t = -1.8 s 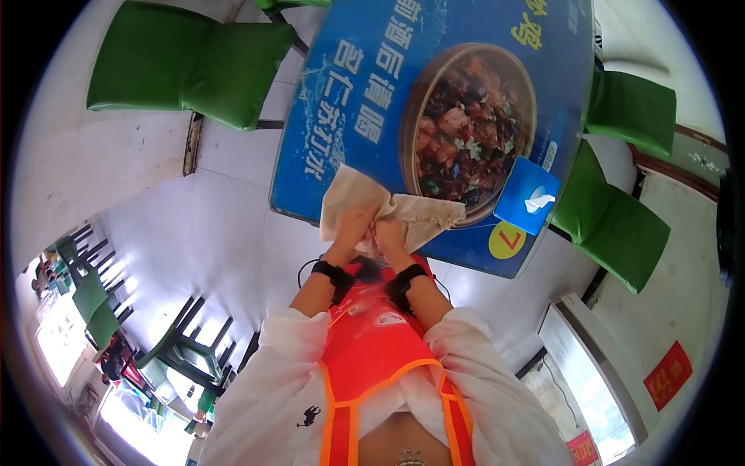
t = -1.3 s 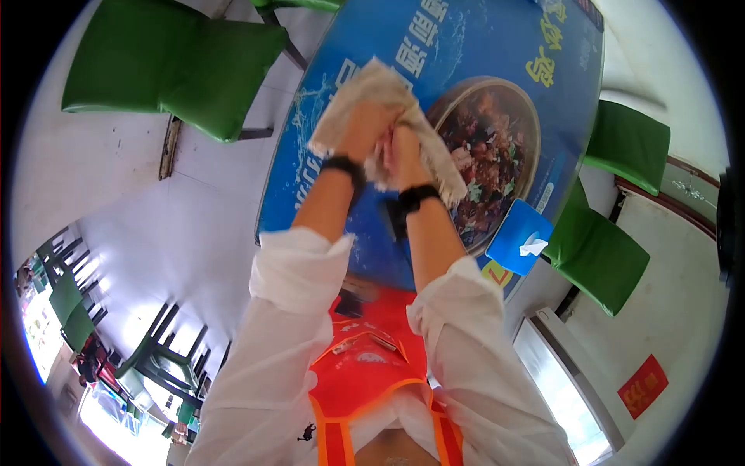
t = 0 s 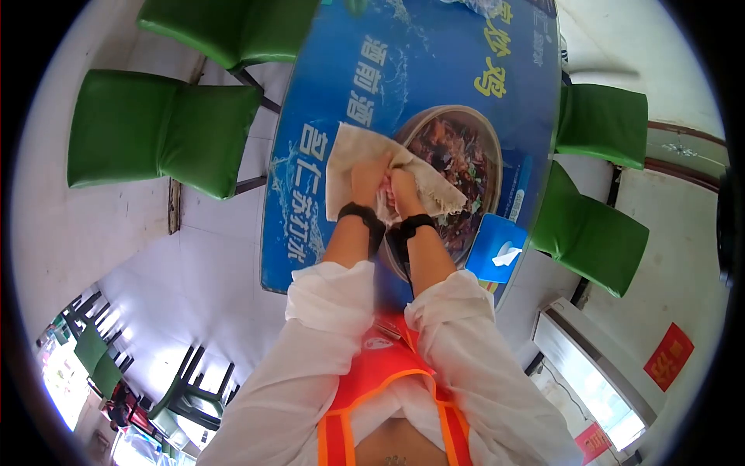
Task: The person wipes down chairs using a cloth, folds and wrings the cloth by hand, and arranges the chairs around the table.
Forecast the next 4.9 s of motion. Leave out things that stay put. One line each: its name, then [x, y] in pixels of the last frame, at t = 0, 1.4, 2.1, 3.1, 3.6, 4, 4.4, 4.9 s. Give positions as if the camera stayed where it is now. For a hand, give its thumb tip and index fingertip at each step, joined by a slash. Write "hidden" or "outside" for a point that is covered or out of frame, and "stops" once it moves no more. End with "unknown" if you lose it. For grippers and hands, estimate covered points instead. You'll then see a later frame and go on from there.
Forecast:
beige cleaning cloth: [387, 169] [351, 190] [319, 130] [446, 284] [485, 258] [489, 254] [482, 291] [502, 240]
blue tissue box: [497, 249] [497, 249] [497, 249] [497, 249] [501, 221] [499, 191] stops
left hand: [389, 154]/[387, 174] [344, 176]/[345, 202] [307, 110]/[308, 134] [461, 298]/[448, 301] [495, 268]/[493, 265] [489, 276]/[482, 280] [483, 307]/[473, 312] [510, 253]/[507, 258]
right hand: [388, 172]/[385, 181] [348, 204]/[348, 209] [310, 130]/[305, 139] [458, 303]/[455, 304] [495, 246]/[492, 249] [493, 274]/[492, 274] [490, 304]/[486, 301] [514, 234]/[508, 236]

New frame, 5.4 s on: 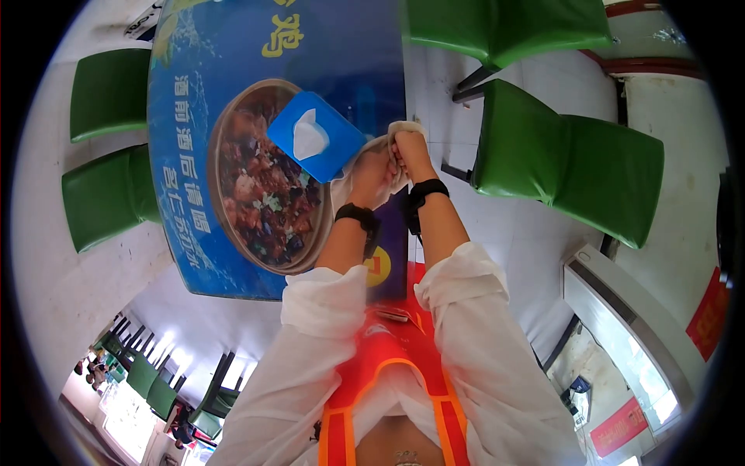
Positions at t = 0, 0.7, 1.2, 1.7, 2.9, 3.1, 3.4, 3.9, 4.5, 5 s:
beige cleaning cloth: [380, 157] [380, 104] [372, 184] [296, 268] [239, 275] [272, 278] [350, 267] [389, 256] [312, 275] [224, 268]
blue tissue box: [317, 136] [303, 109] stops
left hand: [390, 147]/[395, 161] [388, 91]/[391, 110] [381, 192]/[381, 212] [299, 277]/[302, 289] [240, 286]/[243, 295] [273, 293]/[275, 300] [349, 288]/[345, 295] [405, 278]/[400, 280] [309, 287]/[309, 277] [221, 277]/[226, 279]
right hand: [398, 139]/[394, 148] [399, 86]/[394, 91] [384, 183]/[383, 194] [297, 284]/[296, 290] [249, 289]/[255, 291] [288, 288]/[290, 295] [369, 274]/[365, 278] [418, 268]/[411, 271] [317, 274]/[313, 279] [224, 267]/[227, 275]

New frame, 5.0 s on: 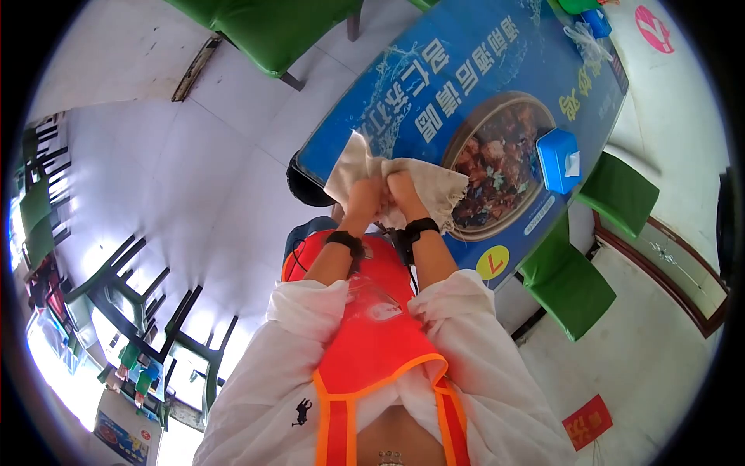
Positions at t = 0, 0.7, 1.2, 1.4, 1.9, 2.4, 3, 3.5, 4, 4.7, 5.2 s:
beige cleaning cloth: [390, 181] [392, 161] [397, 164] [395, 162] [396, 147] [357, 137] [373, 120] [389, 105] [397, 94] [417, 52] [440, 41]
left hand: [381, 187]/[381, 193] [398, 151]/[386, 175] [402, 149]/[393, 170] [403, 147]/[391, 169] [404, 134]/[390, 155] [354, 120]/[341, 141] [371, 102]/[354, 122] [390, 86]/[369, 101] [406, 80]/[385, 89] [437, 50]/[412, 56] [458, 41]/[437, 48]
right hand: [385, 179]/[380, 188] [398, 164]/[394, 171] [393, 160]/[387, 166] [391, 160]/[383, 166] [395, 151]/[390, 158] [355, 138]/[351, 141] [367, 118]/[362, 121] [386, 98]/[380, 99] [395, 98]/[391, 95] [405, 64]/[414, 56] [434, 52]/[437, 47]

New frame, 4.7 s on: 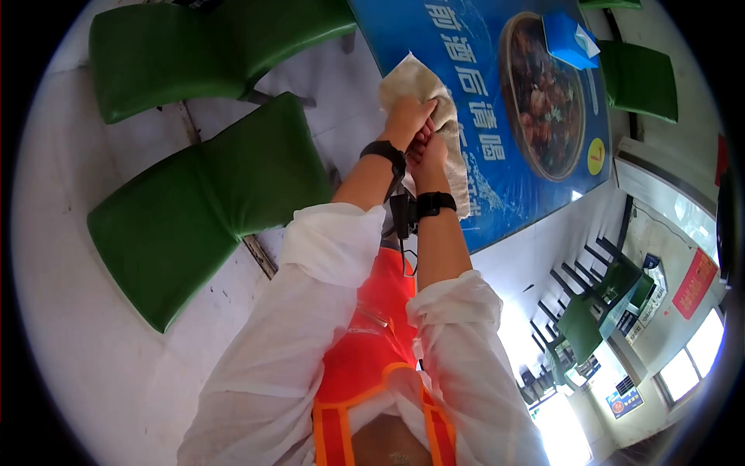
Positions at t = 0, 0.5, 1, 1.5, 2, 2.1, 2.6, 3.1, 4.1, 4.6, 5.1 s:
beige cleaning cloth: [425, 116] [420, 83] [420, 61] outside outside outside outside outside outside outside outside
left hand: [437, 101]/[431, 128] [433, 68]/[432, 97] [431, 44]/[432, 70] outside outside outside outside outside unknown
right hand: [428, 133]/[423, 117] [432, 98]/[420, 85] [430, 74]/[417, 63] outside outside outside outside/[365, 4] outside outside outside outside

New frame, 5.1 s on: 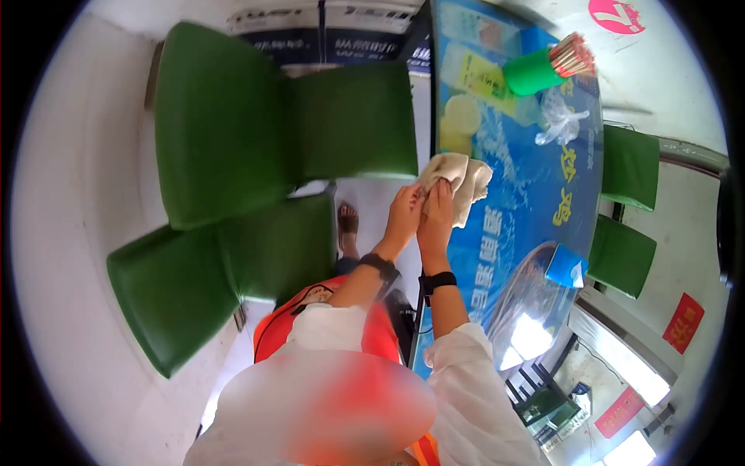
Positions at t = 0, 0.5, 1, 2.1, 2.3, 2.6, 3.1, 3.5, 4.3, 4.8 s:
beige cleaning cloth: [455, 184] [299, 312] [273, 259] [240, 259] [261, 257] [286, 282] [271, 266] [299, 287] [290, 239] [275, 251]
left hand: [423, 198]/[422, 184] [282, 298]/[284, 297] [261, 282]/[261, 284] [228, 287]/[223, 281] [254, 292]/[250, 288] [271, 309]/[268, 306] [254, 276]/[248, 277] [293, 299]/[292, 303] [303, 261]/[301, 255] [267, 275]/[263, 259]
right hand: [423, 204]/[433, 184] [309, 306]/[307, 299] [289, 281]/[285, 278] [266, 244]/[261, 243] [291, 250]/[288, 248] [320, 281]/[319, 277] [287, 253]/[295, 256] [298, 292]/[303, 293] [302, 246]/[290, 238] [275, 232]/[276, 213]

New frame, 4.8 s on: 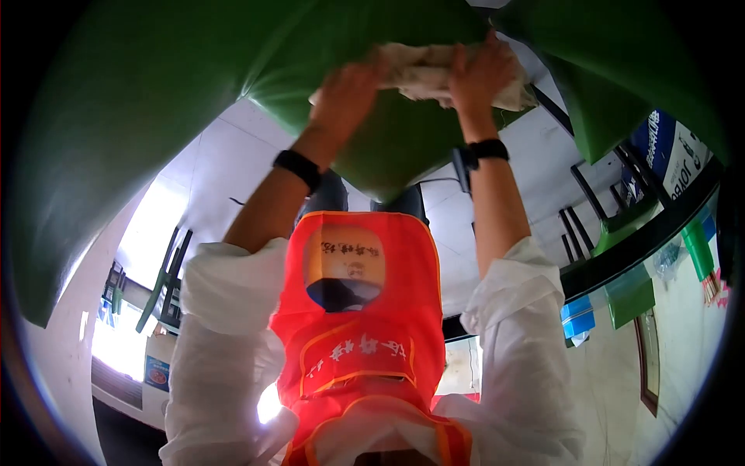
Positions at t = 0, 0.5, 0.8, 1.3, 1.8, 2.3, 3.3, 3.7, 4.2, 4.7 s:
beige cleaning cloth: [421, 73] [380, 152] [398, 147] [376, 37] [392, 118] [300, 72] [404, 19] [484, 65] [473, 41] [471, 126]
left hand: [357, 92]/[378, 64] [342, 211]/[348, 194] [376, 165]/[381, 158] [319, 71]/[339, 45] [368, 137]/[367, 114] [271, 117]/[272, 112] [409, 36]/[427, 1] [487, 137]/[513, 107] [464, 144]/[465, 111] [446, 170]/[457, 160]
right hand: [453, 49]/[490, 32] [363, 182]/[355, 151] [410, 165]/[395, 144] [406, 60]/[408, 23] [437, 118]/[434, 104] [284, 97]/[283, 78] [420, 15]/outside [510, 94]/[530, 73] [467, 52]/[485, 28] [504, 120]/[512, 113]

